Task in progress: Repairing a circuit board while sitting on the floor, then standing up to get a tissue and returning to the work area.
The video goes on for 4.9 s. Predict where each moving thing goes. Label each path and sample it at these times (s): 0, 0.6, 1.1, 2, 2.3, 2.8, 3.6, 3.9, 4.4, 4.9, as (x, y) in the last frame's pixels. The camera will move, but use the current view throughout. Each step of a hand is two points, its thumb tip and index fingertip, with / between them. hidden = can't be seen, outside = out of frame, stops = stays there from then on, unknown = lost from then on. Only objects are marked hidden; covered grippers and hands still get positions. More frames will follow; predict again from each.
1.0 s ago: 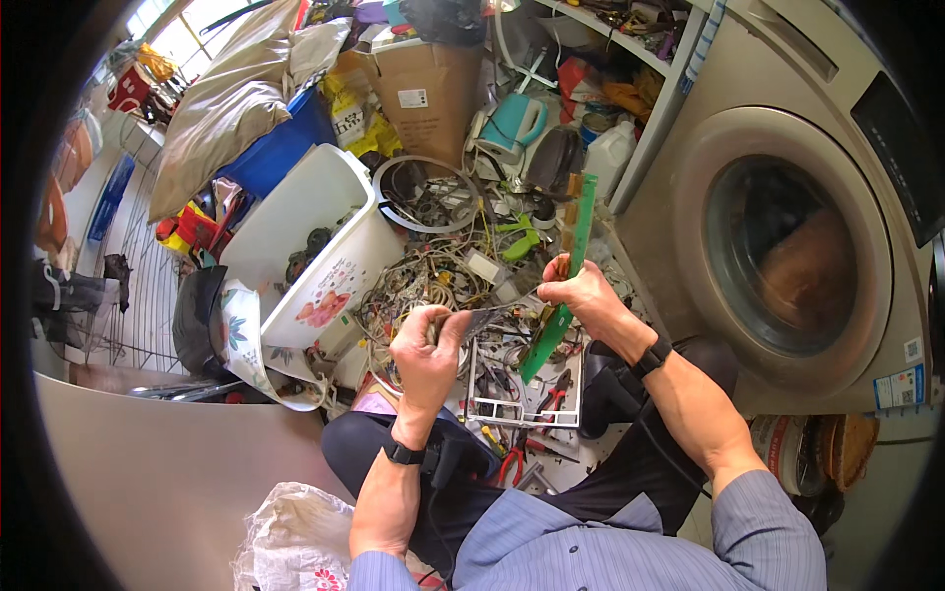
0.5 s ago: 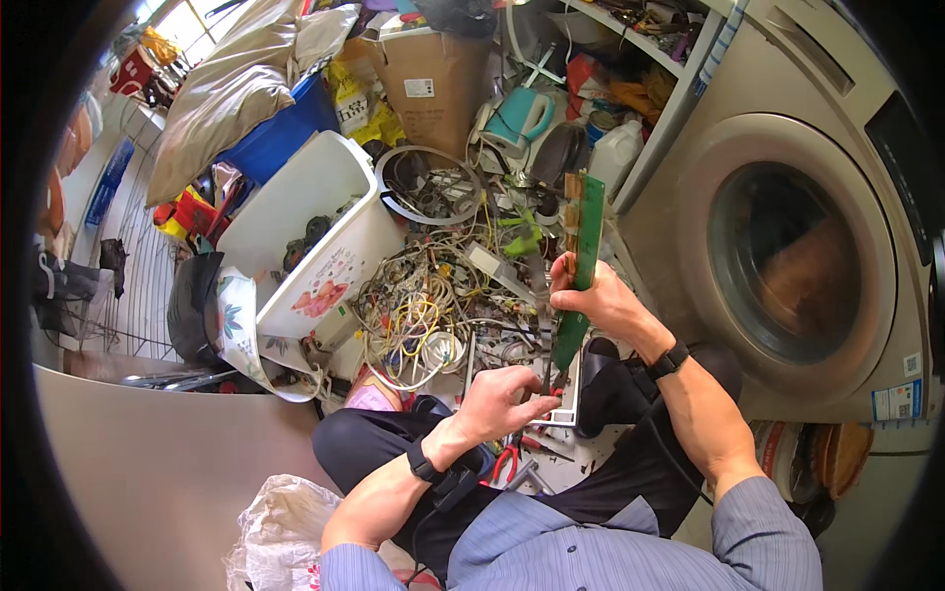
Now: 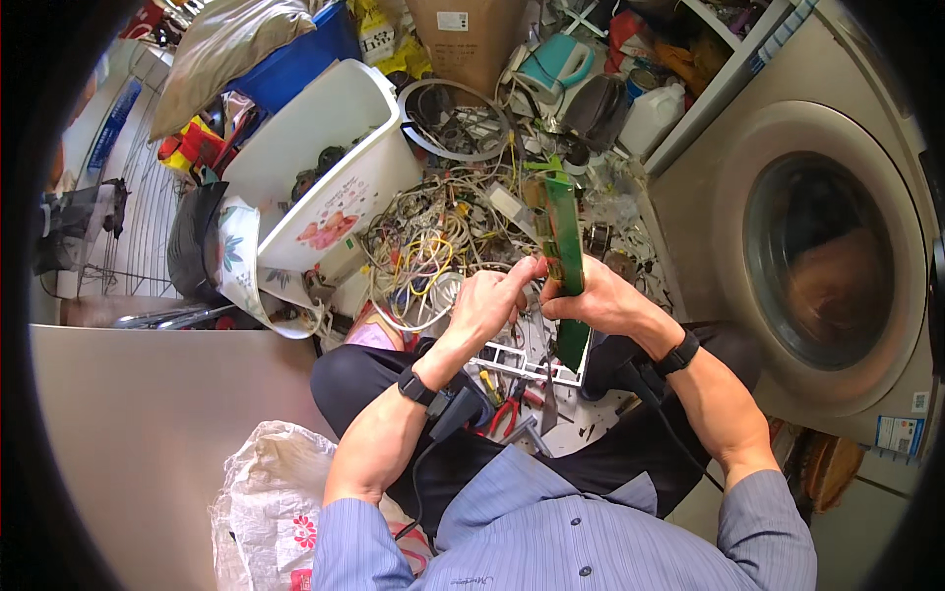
long green circuit board: (565, 270) (554, 314) (576, 305) (572, 346) (626, 310) (618, 302) (522, 344) stops
dark translucent plastic film: (545, 313) (541, 338) (529, 301) (481, 242) (464, 241) (456, 227) (464, 197) (452, 187) (450, 218) (504, 210)
left hand: (532, 262)/(519, 310) (531, 296)/(526, 307) (509, 267)/(503, 279) (445, 222)/(447, 243) (430, 219)/(436, 237) (407, 213)/(415, 218) (391, 201)/(396, 198) (403, 206)/(409, 209) (412, 193)/(422, 207) (534, 306)/(500, 303)
right hand: (549, 313)/(547, 288) (555, 340)/(547, 313) (566, 350)/(561, 322) (553, 371)/(554, 369) (584, 330)/(574, 318) (582, 322)/(577, 311) (488, 314)/(500, 255) (479, 292)/(483, 250) (515, 257)/(520, 257) (567, 227)/(569, 231)

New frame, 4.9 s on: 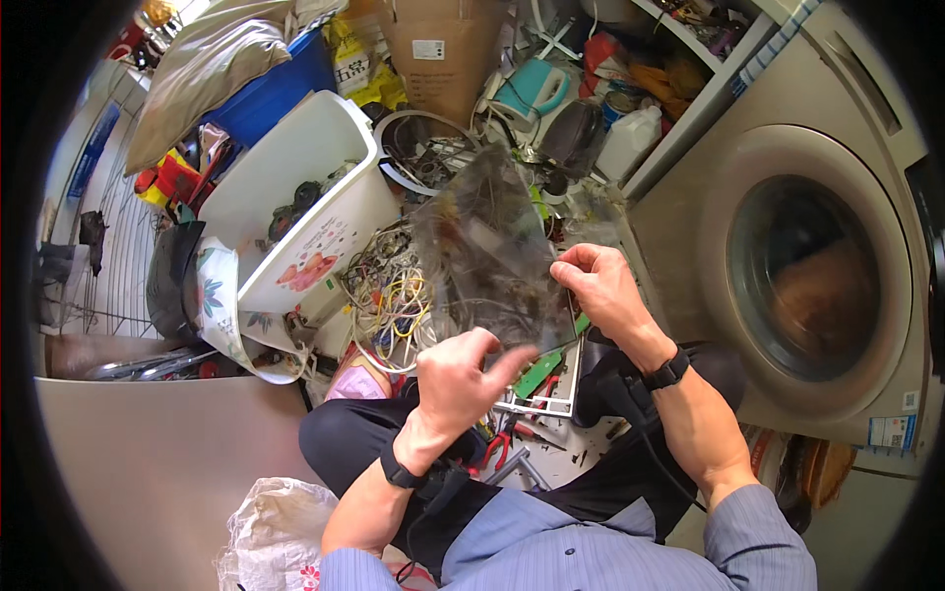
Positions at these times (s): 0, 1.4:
dark translucent plastic film: (492, 254) (527, 337)
left hand: (528, 352)/(493, 351) (522, 318)/(531, 314)
right hand: (557, 269)/(557, 272) (578, 338)/(570, 260)

